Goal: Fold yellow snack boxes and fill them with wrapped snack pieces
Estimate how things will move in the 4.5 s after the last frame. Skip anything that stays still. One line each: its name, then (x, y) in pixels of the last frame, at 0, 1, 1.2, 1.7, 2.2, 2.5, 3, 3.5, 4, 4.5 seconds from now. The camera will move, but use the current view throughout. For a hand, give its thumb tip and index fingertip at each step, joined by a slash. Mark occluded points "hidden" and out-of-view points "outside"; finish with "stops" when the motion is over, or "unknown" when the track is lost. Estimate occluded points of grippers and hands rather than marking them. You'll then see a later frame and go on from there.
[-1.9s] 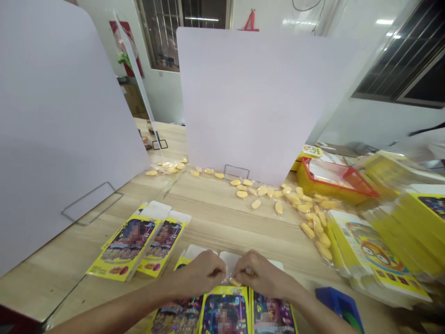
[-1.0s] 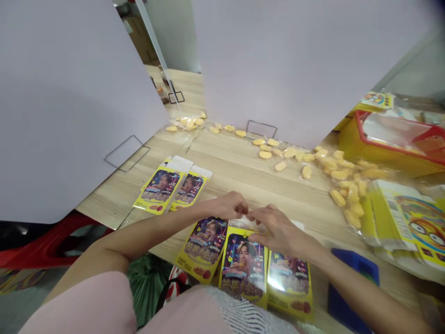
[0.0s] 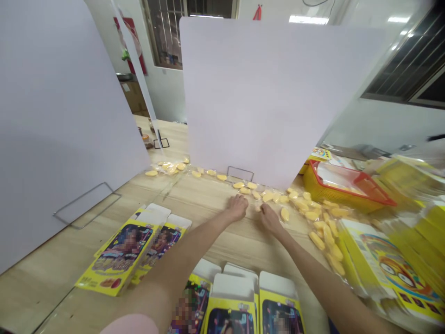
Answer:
yellow snack box: (230, 315) (230, 315) (230, 315) outside outside (102, 282) (102, 259) (104, 252) stops
wrapped yellow snack: (241, 198) (228, 278) (225, 307) hidden hidden hidden hidden hidden hidden hidden
wrapped yellow snack: (260, 208) (252, 267) (244, 302) hidden hidden hidden hidden hidden hidden hidden
wrapped yellow snack: hidden (237, 192) (237, 192) (237, 192) (237, 192) (237, 192) (237, 192) (237, 192) (220, 209) (199, 231)
wrapped yellow snack: hidden (246, 196) (246, 196) (246, 196) (246, 196) (246, 196) (246, 196) (238, 195) (232, 225) (238, 237)
left hand: (244, 208)/(247, 206) (236, 246)/(231, 255) (235, 274)/(231, 278) (244, 325)/(233, 314) (253, 321)/(239, 287) (161, 228)/(147, 233) (157, 210)/(150, 212) (212, 221)/(210, 218) (227, 219)/(228, 213) (212, 226)/(207, 235)
right hand: (261, 212)/(259, 212) (263, 251)/(261, 251) (250, 277)/(249, 280) (243, 317)/(247, 327) (251, 320)/(241, 298) (253, 291)/(249, 284) (250, 233)/(248, 227) (234, 202)/(236, 188) (236, 230)/(235, 222) (233, 238)/(234, 229)

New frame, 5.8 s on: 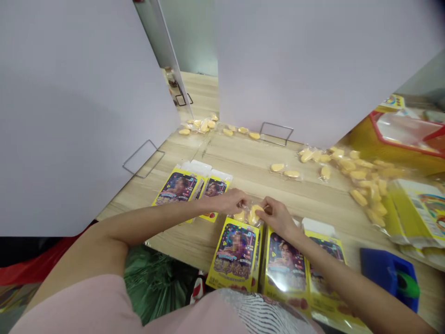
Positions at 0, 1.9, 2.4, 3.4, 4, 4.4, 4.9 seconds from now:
wrapped yellow snack: (277, 167) (277, 167) (271, 175) (251, 200) (244, 217) hidden hidden
wrapped yellow snack: (292, 173) (292, 173) (287, 168) (275, 195) (258, 211) (255, 223) (251, 225)
left hand: (238, 209)/(242, 212) (243, 221)/(241, 222) (278, 170)/(284, 164) (260, 185)/(257, 194) (248, 205)/(249, 206) (248, 220)/(246, 219) (244, 227)/(241, 232)

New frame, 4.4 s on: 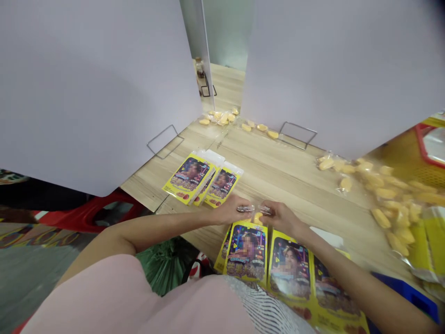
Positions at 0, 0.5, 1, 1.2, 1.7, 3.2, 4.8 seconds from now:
yellow snack box: (247, 250) (247, 250) (246, 256) (254, 219) (263, 179) stops
yellow snack box: hidden hidden hidden (235, 262) (247, 247) (280, 268) (280, 268)
left hand: (252, 214)/(250, 212) (247, 220)/(243, 224) (246, 236)/(249, 229) (245, 204)/(247, 190) (244, 260)/(246, 222) (261, 220)/(256, 198) unknown
right hand: (261, 218)/(264, 217) (263, 216)/(260, 220) (248, 235)/(247, 229) (264, 202)/(264, 196) (279, 178)/(281, 169) (358, 191)/(365, 186) (353, 193)/(341, 203)

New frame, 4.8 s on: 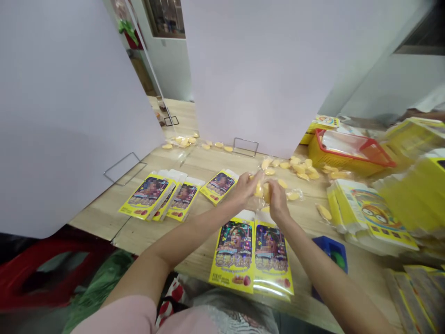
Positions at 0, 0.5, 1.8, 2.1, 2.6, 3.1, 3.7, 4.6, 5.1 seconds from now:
yellow snack box: (234, 250) (234, 250) (234, 250) (234, 250) (234, 250) (234, 250) (228, 259) (217, 183) (217, 183)
wrapped yellow snack: (266, 192) (246, 206) hidden hidden hidden hidden hidden hidden hidden
wrapped yellow snack: hidden (260, 190) (256, 184) (257, 180) (233, 196) (230, 222) hidden hidden hidden
wrapped yellow snack: hidden hidden (280, 189) (262, 185) (257, 199) (245, 226) hidden hidden hidden
wrapped yellow snack: hidden hidden hidden hidden hidden (270, 190) (270, 190) (275, 195) (277, 198)
right hand: (269, 180)/(267, 189) (251, 198)/(256, 202) (275, 190)/(277, 188) (261, 171)/(259, 180) (259, 189)/(263, 192) (247, 216)/(248, 214) (234, 227)/(239, 229) (275, 189)/(273, 187) (278, 184)/(278, 186)

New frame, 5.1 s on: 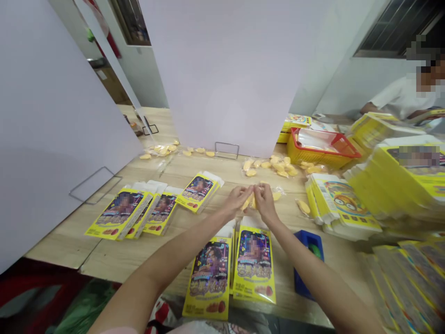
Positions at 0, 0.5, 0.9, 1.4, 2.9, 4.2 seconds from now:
yellow snack box: (254, 260) (254, 260) (254, 260) (249, 270) (207, 269) (207, 269)
wrapped yellow snack: (245, 203) (251, 208) (249, 216) hidden hidden hidden
wrapped yellow snack: (253, 200) (265, 213) (266, 216) hidden hidden hidden
wrapped yellow snack: (265, 186) (265, 186) (265, 186) (265, 186) (251, 188) hidden
wrapped yellow snack: (277, 196) (277, 196) (277, 196) (277, 196) (266, 193) (261, 239)
left hand: (254, 187)/(250, 195) (253, 198)/(248, 202) (250, 215)/(245, 211) (252, 232)/(244, 239) (255, 174)/(253, 182) (246, 230)/(250, 234)
right hand: (255, 186)/(257, 188) (268, 199)/(270, 205) (273, 210)/(278, 215) (258, 230)/(266, 242) (262, 183)/(264, 188) (261, 229)/(259, 226)

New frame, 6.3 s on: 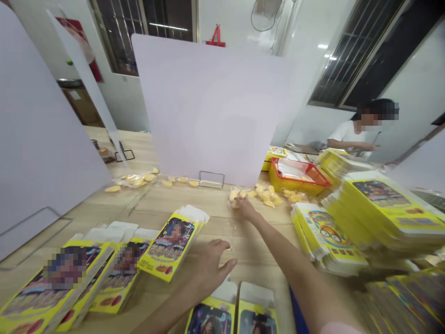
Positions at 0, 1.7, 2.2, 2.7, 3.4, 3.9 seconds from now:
wrapped yellow snack: hidden (213, 266) (207, 308) hidden hidden hidden
wrapped yellow snack: (236, 203) (234, 269) (221, 311) hidden hidden hidden
wrapped yellow snack: hidden (233, 202) (233, 202) (233, 195) (241, 215) (238, 227)
left hand: (232, 258)/(231, 251) (215, 253)/(213, 252) (207, 289)/(210, 294) (217, 312)/(216, 301) (238, 229)/(233, 221) unknown
right hand: (243, 208)/(236, 204) (241, 258)/(242, 257) (230, 293)/(228, 296) (232, 199)/(236, 188) (240, 212)/(247, 210) (239, 210)/(240, 222)

